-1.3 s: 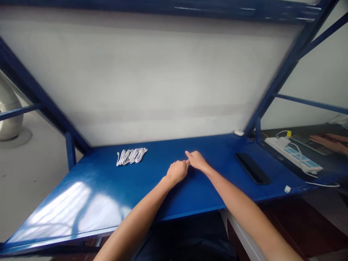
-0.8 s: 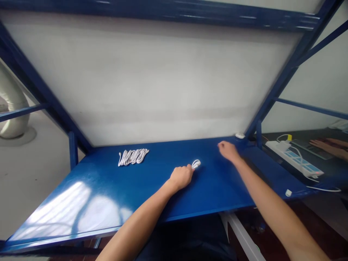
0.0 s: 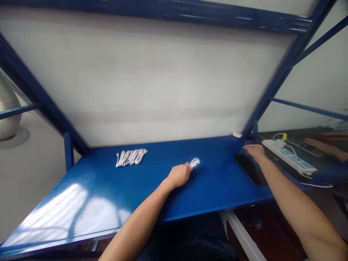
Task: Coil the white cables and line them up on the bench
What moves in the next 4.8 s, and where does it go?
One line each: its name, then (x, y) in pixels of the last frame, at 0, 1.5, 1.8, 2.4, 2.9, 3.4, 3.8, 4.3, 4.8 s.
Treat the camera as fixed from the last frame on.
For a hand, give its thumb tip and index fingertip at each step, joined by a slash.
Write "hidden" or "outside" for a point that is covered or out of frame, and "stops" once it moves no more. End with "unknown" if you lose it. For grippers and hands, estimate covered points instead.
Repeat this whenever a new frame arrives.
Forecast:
coiled white cable: (193, 164) (189, 158) (190, 158) (186, 156) stops
left hand: (192, 168)/(189, 171) (189, 160)/(189, 167) (189, 161)/(190, 167) (184, 159)/(183, 161) (181, 161)/(182, 161) (180, 164)/(181, 162) (183, 163)/(182, 164) (185, 158)/(184, 161) (185, 159)/(185, 161)
right hand: (243, 146)/(243, 147) (186, 157)/(187, 157) (187, 160)/(186, 158) (184, 161)/(184, 161) (183, 161)/(184, 163) (181, 157)/(182, 164) (180, 160)/(184, 165) (184, 160)/(184, 161) (186, 161)/(184, 159)

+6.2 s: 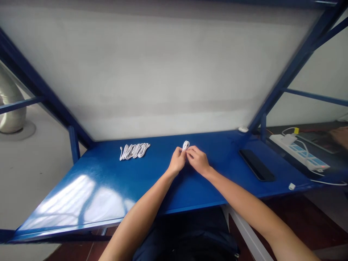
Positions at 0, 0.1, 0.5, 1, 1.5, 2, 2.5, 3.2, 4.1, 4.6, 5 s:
left hand: (187, 148)/(184, 153) (186, 147)/(183, 153) (187, 148)/(186, 152) (187, 150)/(186, 154) (188, 149)/(186, 153) (188, 152)/(188, 155) (187, 151)/(186, 157) (178, 153)/(180, 152) (182, 159)/(170, 147) unknown
right hand: (188, 152)/(185, 154) (188, 153)/(184, 155) (189, 149)/(187, 150) (187, 152)/(187, 153) (188, 150)/(187, 152) (188, 151)/(189, 151) (189, 152)/(188, 150) (188, 152)/(185, 152) (188, 158)/(193, 145) stops

